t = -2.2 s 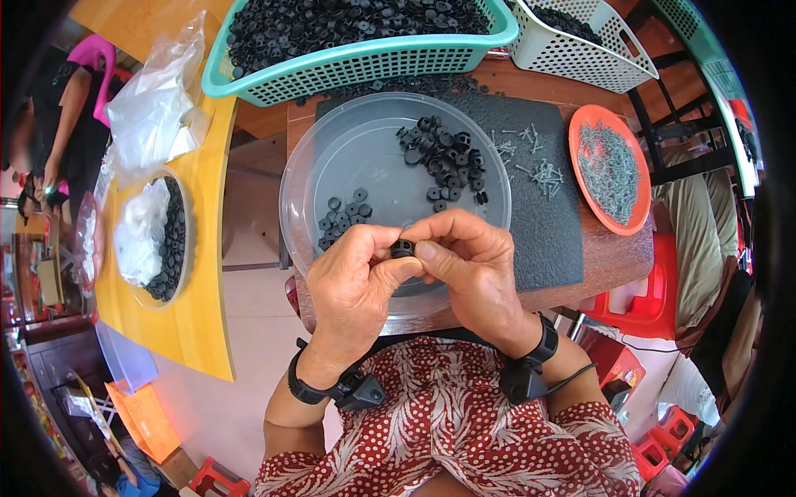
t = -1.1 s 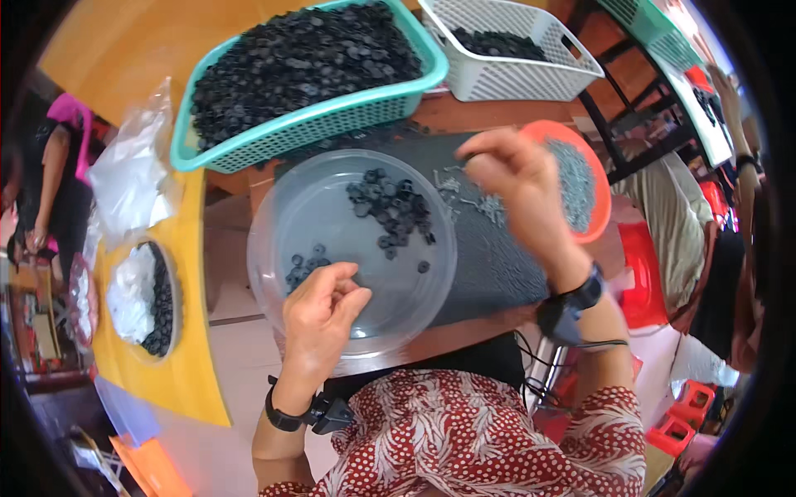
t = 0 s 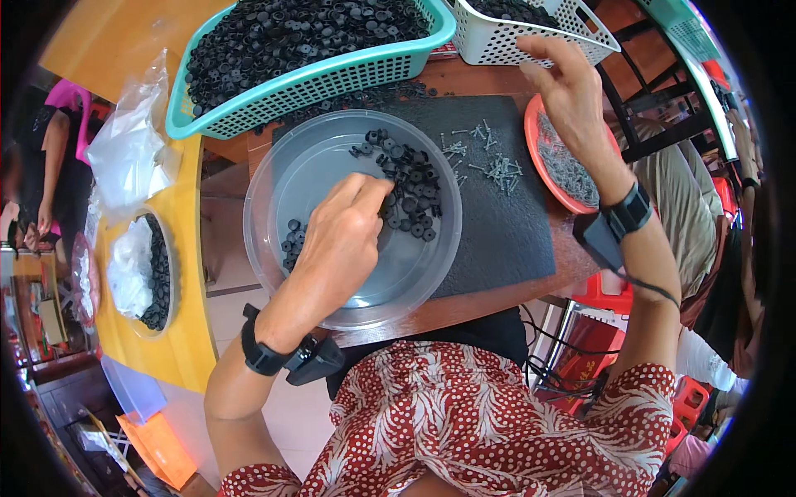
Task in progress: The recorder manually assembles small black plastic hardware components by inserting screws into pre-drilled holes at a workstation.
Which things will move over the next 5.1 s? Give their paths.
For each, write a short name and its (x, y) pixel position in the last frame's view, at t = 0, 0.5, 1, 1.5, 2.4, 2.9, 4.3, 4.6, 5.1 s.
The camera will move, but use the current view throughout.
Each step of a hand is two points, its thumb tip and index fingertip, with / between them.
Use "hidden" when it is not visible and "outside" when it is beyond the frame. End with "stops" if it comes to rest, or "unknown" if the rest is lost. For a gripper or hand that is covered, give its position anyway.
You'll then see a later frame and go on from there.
small black plastic washer: hidden (396, 236) (397, 258) (389, 266) (358, 263) (356, 257) (368, 256) (364, 268) (357, 253)
small metal screw: hidden hidden hidden hidden hidden (451, 184) hidden hidden (368, 252)
left hand: (375, 217)/(388, 188) (391, 246)/(390, 230) (395, 268)/(397, 249) (382, 267)/(379, 254) (348, 264)/(355, 252) (337, 261)/(360, 246) (347, 252)/(366, 246) (358, 271)/(365, 258) (353, 255)/(357, 246)
right hand: (528, 66)/(527, 45) (506, 174)/(503, 157) (410, 253)/(414, 236) (407, 264)/(408, 254) (487, 176)/(480, 171) (469, 199)/(467, 182) (385, 261)/(388, 249) (384, 273)/(385, 261) (426, 215)/(408, 200)

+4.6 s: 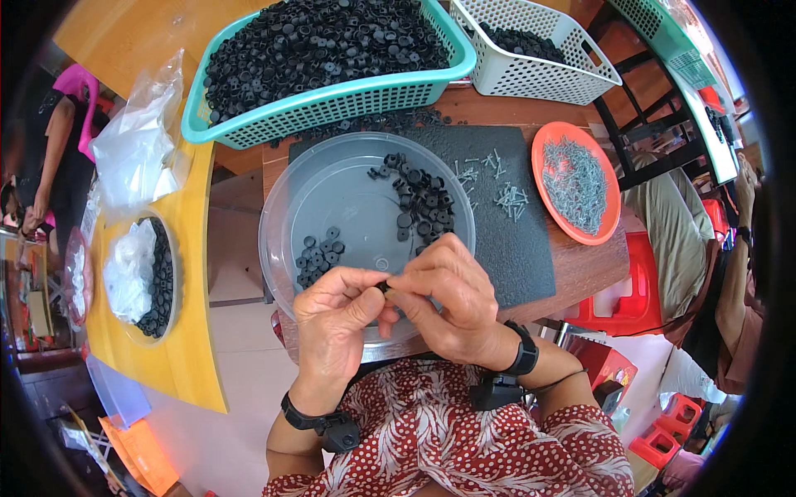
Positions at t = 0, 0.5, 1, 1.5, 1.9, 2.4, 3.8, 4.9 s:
small black plastic washer: (382, 287) (374, 273) (371, 274) (358, 267) (363, 273) stops
small metal screw: hidden (385, 271) (381, 273) (371, 263) (375, 271) (373, 268) hidden hidden
round black plastic cap: hidden hidden hidden (384, 240) (386, 259) (376, 267) (370, 274) (369, 276)
left hand: (376, 290)/(381, 277) (371, 274)/(373, 266) (362, 271)/(366, 267) (353, 265)/(358, 259) (357, 277)/(357, 262) (365, 285)/(352, 267) (372, 288)/(354, 271) (373, 292)/(356, 263)
right hand: (400, 292)/(404, 281) (438, 239)/(424, 224) (419, 222)/(408, 219) (400, 252)/(390, 232) (398, 271)/(383, 243) (388, 278)/(374, 248) (386, 278)/(371, 256) (384, 274)/(374, 265)

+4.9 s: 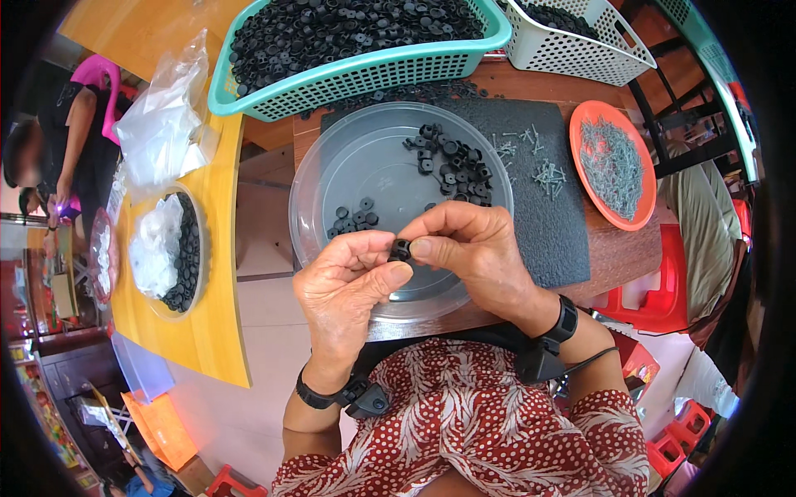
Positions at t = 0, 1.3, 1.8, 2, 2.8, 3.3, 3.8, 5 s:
small black plastic washer: (394, 251) (407, 265) hidden hidden hidden hidden hidden hidden
round black plastic cap: (402, 250) (415, 265) (474, 167) hidden hidden hidden hidden hidden
small black plastic washer: (430, 207) (430, 207) (430, 207) (430, 207) (428, 222) (443, 236) (428, 251) (424, 248)
left hand: (406, 266)/(389, 236) (433, 280)/(397, 266) (421, 255)/(408, 221) (408, 242)/(401, 220) (423, 232)/(423, 216) (445, 250)/(438, 227) (433, 264)/(418, 239) (421, 257)/(416, 236)
right hand: (417, 247)/(408, 238) (424, 266)/(420, 256) (495, 167)/(486, 162) (561, 66)/(554, 63) (538, 95)/(532, 83) (457, 231)/(460, 218) (475, 231)/(476, 221) (517, 173)/(519, 170)

